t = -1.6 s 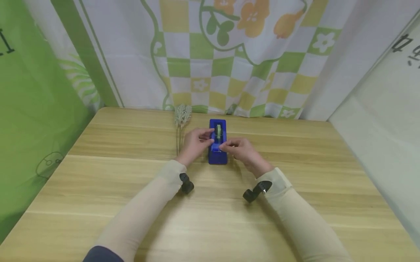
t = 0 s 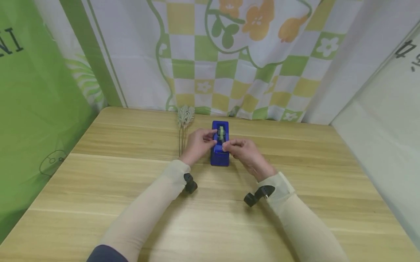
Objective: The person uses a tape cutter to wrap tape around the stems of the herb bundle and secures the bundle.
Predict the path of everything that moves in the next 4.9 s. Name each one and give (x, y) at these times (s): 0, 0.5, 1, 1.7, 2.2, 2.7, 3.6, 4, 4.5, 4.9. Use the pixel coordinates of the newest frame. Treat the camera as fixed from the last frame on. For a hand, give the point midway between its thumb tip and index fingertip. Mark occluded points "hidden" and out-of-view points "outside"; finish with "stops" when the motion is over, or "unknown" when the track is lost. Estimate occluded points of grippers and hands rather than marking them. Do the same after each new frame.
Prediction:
strip of clear tape: (222, 143) (223, 145) (222, 147) (223, 150) (223, 151) (223, 153) (223, 158) (223, 159) stops
right hand: (226, 146) (229, 148) (226, 152) (226, 156) (227, 158) (226, 163) (226, 171) (226, 174) (226, 177) (226, 179)

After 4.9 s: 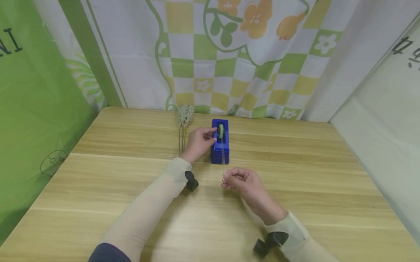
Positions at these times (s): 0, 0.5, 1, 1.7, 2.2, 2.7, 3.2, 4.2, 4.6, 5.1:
bundle of dried green and pink herb stalks: (183, 130) (183, 130) (183, 130) (183, 130) (183, 131) (182, 131) (183, 130) (186, 121) stops
left hand: (220, 134) (220, 134) (220, 134) (215, 130) (187, 140) (185, 146) (183, 147) (182, 134) (181, 135) (176, 140)
right hand: (227, 177) (227, 180) (226, 184) stops

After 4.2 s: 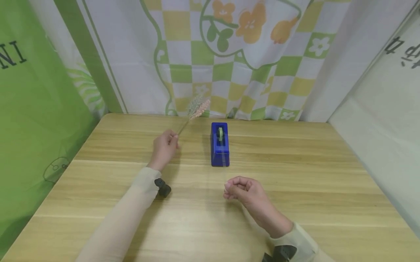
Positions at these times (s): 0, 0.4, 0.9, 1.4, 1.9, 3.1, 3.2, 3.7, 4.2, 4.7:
bundle of dried green and pink herb stalks: (185, 124) (186, 125) (184, 127) (181, 135) (172, 159) (198, 175) (203, 175) (223, 174) (236, 174) (242, 176)
left hand: (182, 137) (181, 138) (176, 143) (168, 152) (156, 173) (179, 183) (184, 182) (204, 180) (213, 180) (217, 181)

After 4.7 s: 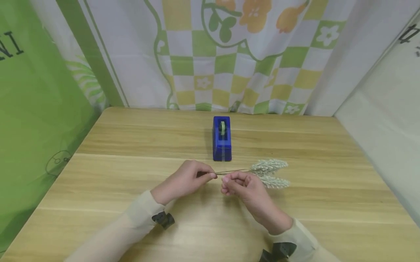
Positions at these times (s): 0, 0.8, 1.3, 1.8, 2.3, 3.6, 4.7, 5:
bundle of dried green and pink herb stalks: (243, 172) (247, 169) (253, 172) (250, 173) stops
left hand: (218, 177) (223, 175) (227, 178) (226, 179) (225, 178) (227, 173) stops
right hand: (226, 181) (228, 182) (230, 181) (228, 179) (228, 178) (229, 178) (230, 187) (233, 172)

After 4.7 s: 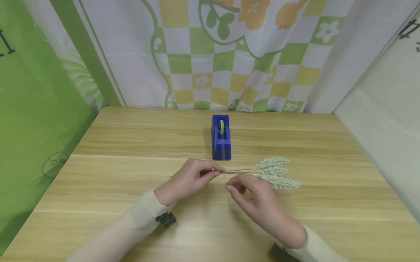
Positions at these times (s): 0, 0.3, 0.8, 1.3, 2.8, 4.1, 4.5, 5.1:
right hand: (230, 186) (232, 171) (229, 174) (229, 174) (232, 173) stops

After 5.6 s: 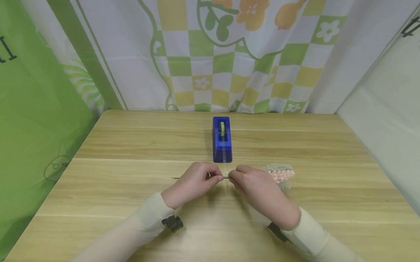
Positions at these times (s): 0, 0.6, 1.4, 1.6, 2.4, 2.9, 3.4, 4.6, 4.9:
left hand: (225, 178) (225, 178) (225, 176) (225, 176) (225, 174) (226, 173) (225, 173) stops
right hand: (234, 180) (234, 178) (233, 177) (232, 176) (232, 175) (232, 174) (235, 175) (232, 171) (232, 171)

